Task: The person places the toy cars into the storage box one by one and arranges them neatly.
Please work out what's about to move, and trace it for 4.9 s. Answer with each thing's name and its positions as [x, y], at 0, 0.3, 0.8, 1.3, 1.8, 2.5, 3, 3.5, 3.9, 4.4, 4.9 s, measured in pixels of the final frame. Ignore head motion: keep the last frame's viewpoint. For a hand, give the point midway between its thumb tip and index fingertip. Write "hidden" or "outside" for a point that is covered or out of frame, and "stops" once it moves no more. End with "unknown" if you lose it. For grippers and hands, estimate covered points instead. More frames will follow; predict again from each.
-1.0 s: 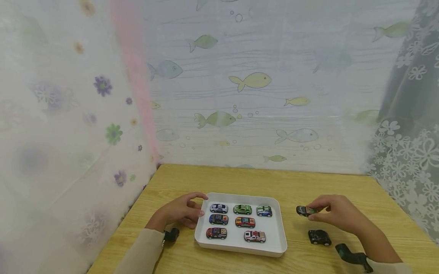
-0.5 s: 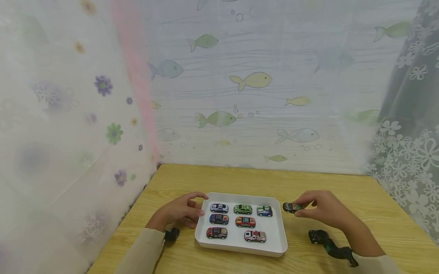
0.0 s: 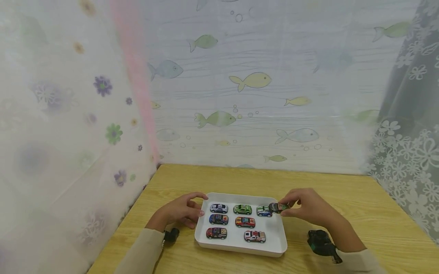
dark gray and green toy car: [279, 208] [273, 211] [267, 216] [266, 220] [266, 224] stops
white and red toy car: [254, 237] [254, 237] [254, 237] [254, 237] [254, 237] [254, 237] [250, 236] [246, 235] stops
right hand: [277, 209] [270, 213] [265, 218] [264, 222] [266, 225] [265, 227] [261, 228] [259, 227] [258, 224] [277, 211] [304, 215]

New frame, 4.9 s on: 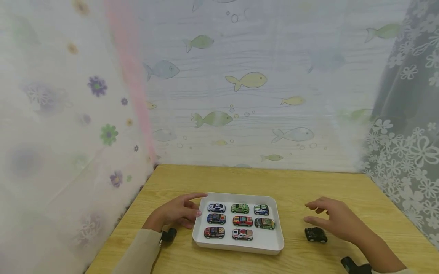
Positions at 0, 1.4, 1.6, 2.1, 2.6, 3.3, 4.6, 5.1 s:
black toy jeep: [316, 234] [317, 235] [314, 233] [302, 221] [282, 214] [265, 225] [269, 235] [269, 235]
right hand: [301, 213] [315, 232] [312, 231] [301, 220] [283, 214] [267, 226] [267, 233] [267, 233]

